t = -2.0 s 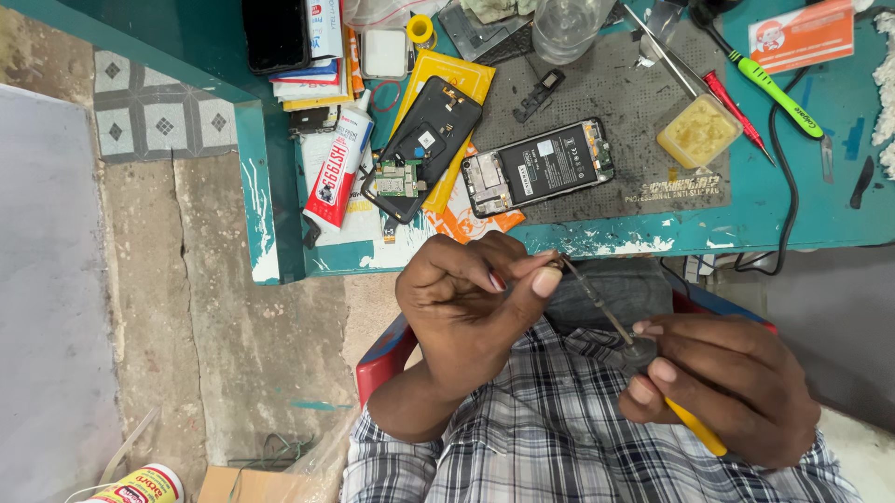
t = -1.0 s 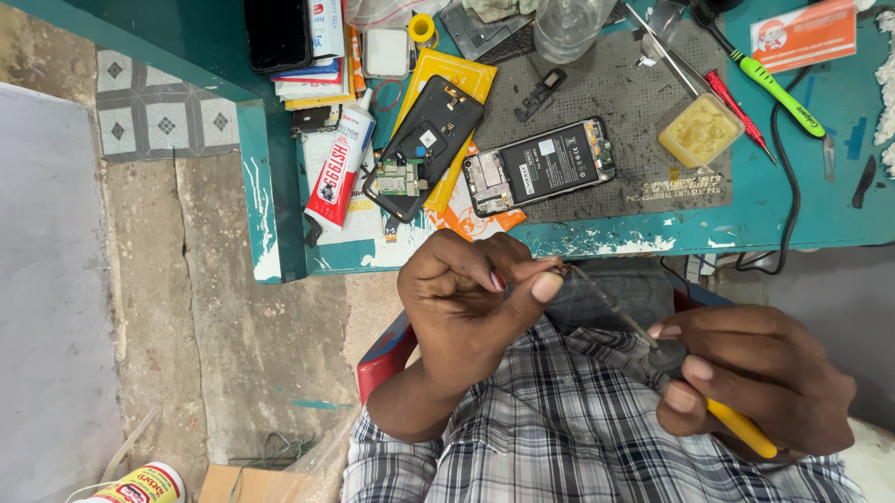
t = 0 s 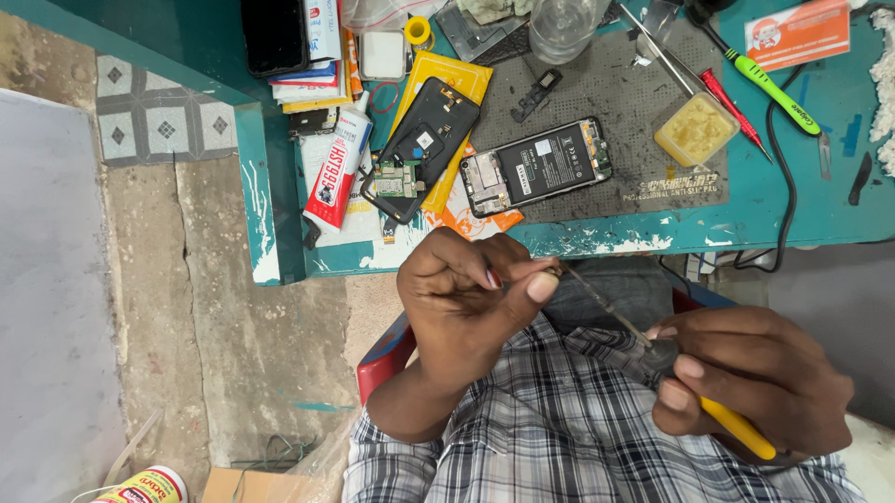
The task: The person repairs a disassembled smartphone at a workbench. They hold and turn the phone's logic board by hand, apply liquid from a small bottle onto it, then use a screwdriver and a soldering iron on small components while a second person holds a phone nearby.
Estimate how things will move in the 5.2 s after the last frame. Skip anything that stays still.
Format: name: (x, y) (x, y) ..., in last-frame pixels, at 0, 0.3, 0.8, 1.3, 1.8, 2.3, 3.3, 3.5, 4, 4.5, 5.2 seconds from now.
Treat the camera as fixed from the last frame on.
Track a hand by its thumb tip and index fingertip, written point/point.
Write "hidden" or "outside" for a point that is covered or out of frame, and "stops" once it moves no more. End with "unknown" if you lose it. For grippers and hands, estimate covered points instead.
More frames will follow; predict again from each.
yellow-handled soldering iron: (661, 356) (732, 339) outside outside outside hidden hidden hidden hidden hidden hidden
tiny black phone component: (555, 267) (535, 265) (454, 244) (449, 251) (456, 252) (561, 274) (611, 211) (604, 208) (603, 206) (606, 199) (525, 214)
green phone logic board: (394, 182) (394, 182) (394, 182) (394, 182) (394, 182) (394, 182) (402, 180) (401, 182) (391, 186) (440, 195) (494, 219)
left hand: (541, 281)/(487, 279) (516, 277)/(468, 270) (469, 252)/(447, 252) (465, 258)/(444, 257) (469, 259)/(446, 258) (543, 277)/(527, 268) (400, 204)/(391, 160) (403, 204)/(390, 167) (396, 191)/(377, 182) (452, 204)/(443, 168) (507, 220)/(507, 183)
right hand: (651, 387)/(687, 364) (732, 354)/(778, 337) outside outside outside (559, 286)/(564, 258) (606, 218)/(616, 209) (601, 215)/(609, 206) (599, 215)/(612, 201) (598, 207)/(609, 192) (532, 226)/(535, 203)

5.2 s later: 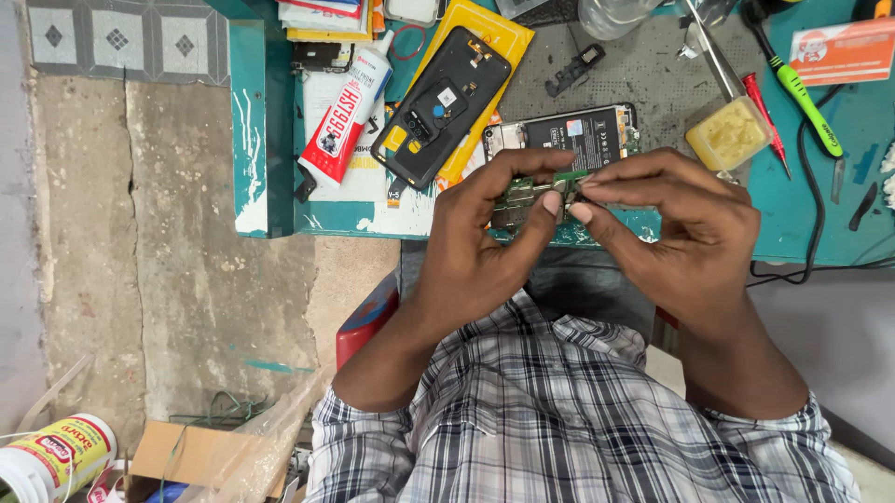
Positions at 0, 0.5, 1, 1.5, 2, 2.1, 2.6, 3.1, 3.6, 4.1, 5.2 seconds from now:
tiny black phone component: (575, 197) (585, 205) (580, 213) (590, 199) (591, 204) (592, 204) (592, 207) (597, 204) (592, 209) (610, 196) (678, 183)
green phone logic board: (537, 197) (543, 204) (536, 215) (548, 204) (550, 210) (549, 211) (550, 214) (547, 211) (548, 215) (553, 213) (572, 221)
left hand: (557, 200)/(564, 159) (572, 213)/(566, 163) (569, 219)/(562, 181) (570, 206)/(569, 183) (572, 210)/(573, 190) (572, 214)/(574, 188) (576, 212)/(574, 196) (577, 210)/(573, 199) (576, 213)/(569, 203) (570, 209)/(581, 196) (563, 255)/(552, 242)
right hand: (578, 210)/(590, 186) (591, 221)/(605, 191) (584, 224)/(596, 203) (608, 206)/(628, 189) (612, 210)/(640, 193) (613, 211)/(642, 195) (612, 213)/(643, 195) (635, 197)/(631, 194) (607, 215)/(619, 187) (621, 200)/(625, 187) (685, 189)/(687, 178)

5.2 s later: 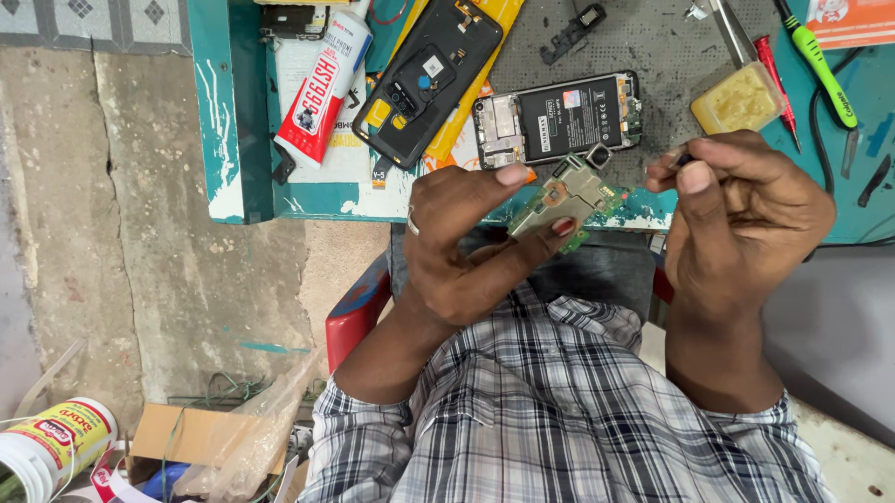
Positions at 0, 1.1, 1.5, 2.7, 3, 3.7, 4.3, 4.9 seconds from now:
tiny black phone component: (684, 161) (645, 195) (645, 182) (695, 184) (687, 182) (646, 185) (612, 201) (603, 205)
green phone logic board: (568, 204) (580, 211) (581, 207) (580, 205) (540, 168) (554, 192) stops
left hand: (559, 241)/(547, 229) (564, 247)/(558, 235) (571, 244)/(569, 216) (557, 240)/(525, 256) (536, 187)/(489, 186) (554, 203)/(508, 176) (576, 210)/(553, 186) (574, 210)/(549, 186)
right hand: (692, 168)/(695, 155) (642, 202)/(662, 184) (644, 188)/(662, 171) (691, 189)/(710, 174) (680, 188)/(701, 176) (641, 194)/(663, 175) (606, 210)/(627, 192) (598, 213)/(617, 194)

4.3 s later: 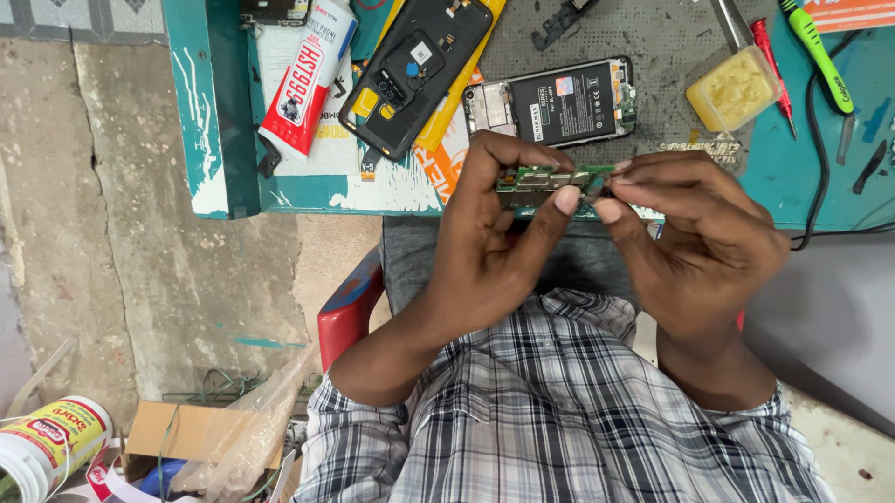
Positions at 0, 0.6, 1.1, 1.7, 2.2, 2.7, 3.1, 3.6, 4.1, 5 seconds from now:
left hand: (569, 200)/(545, 176) (567, 200)/(541, 176) (569, 199)/(540, 173) (575, 205)/(559, 177) (579, 201)/(551, 183) (566, 203)/(546, 183) (566, 203)/(549, 185) (567, 200)/(549, 182) (569, 202)/(551, 184) (575, 208)/(533, 155)

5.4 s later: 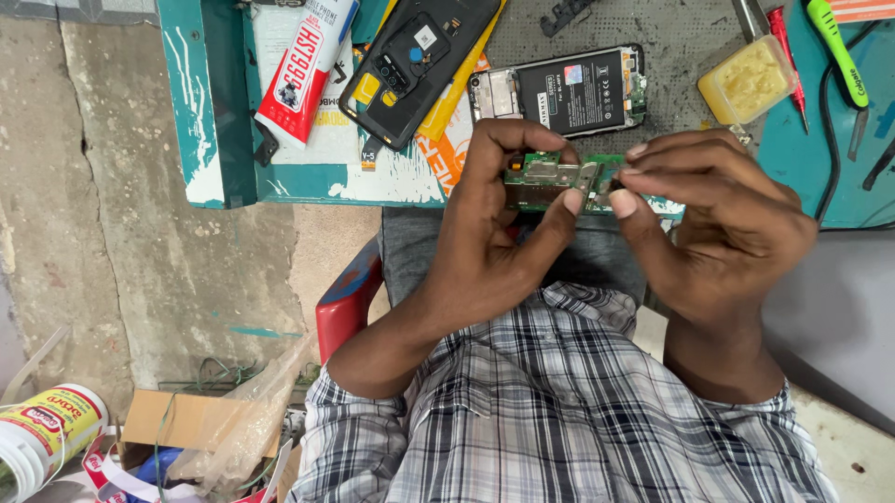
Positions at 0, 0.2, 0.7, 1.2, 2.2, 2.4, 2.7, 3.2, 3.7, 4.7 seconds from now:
tiny black phone component: (617, 184) (626, 185) (630, 174) (634, 171) (615, 195) (610, 196) (613, 196) (602, 205) stops
green phone logic board: (558, 182) (563, 179) (592, 199) (585, 188) (562, 185) (562, 186) (561, 188) (554, 195) (553, 204) (555, 192)
left hand: (576, 201)/(551, 151) (578, 200)/(540, 145) (593, 225)/(599, 149) (587, 208)/(568, 115) (579, 198)/(560, 173) (578, 202)/(558, 174) (588, 207)/(558, 179) (585, 208)/(552, 173) (586, 219)/(547, 189) (574, 206)/(552, 173)
right hand: (609, 188)/(631, 171) (616, 186)/(641, 170) (618, 177)/(638, 169) (627, 172)/(650, 163) (607, 199)/(629, 189) (603, 200)/(625, 190) (605, 199)/(627, 189) (591, 213)/(614, 196) (594, 215)/(619, 205) (600, 205)/(621, 200)

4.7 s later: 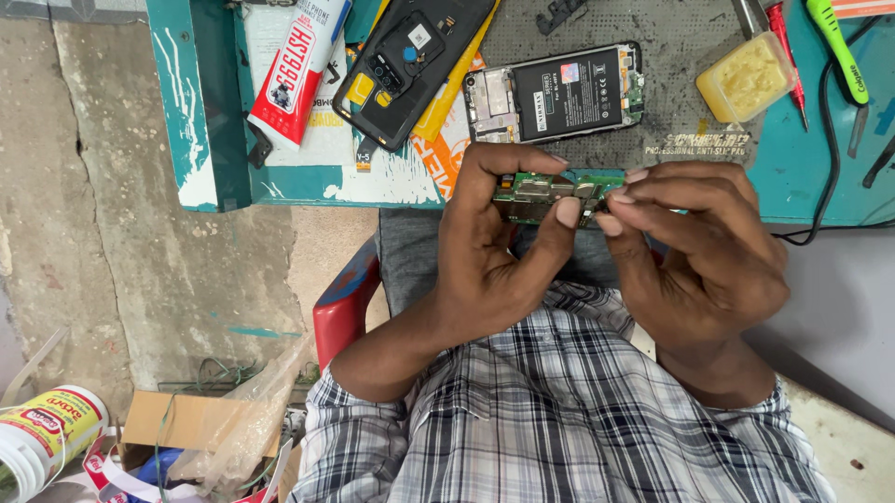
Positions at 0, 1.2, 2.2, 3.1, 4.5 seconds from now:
tiny black phone component: (603, 207) (606, 207) (557, 198) (630, 131) (658, 165)
green phone logic board: (551, 194) (553, 198) (519, 193) (521, 134) (534, 143)
left hand: (570, 208)/(547, 175) (587, 216)/(549, 181) (546, 200)/(519, 165) (516, 155)/(494, 89) (541, 174)/(521, 113)
right hand: (597, 207)/(618, 202) (596, 205)/(618, 200) (559, 202)/(570, 188) (626, 141)/(641, 132) (649, 172)/(661, 163)

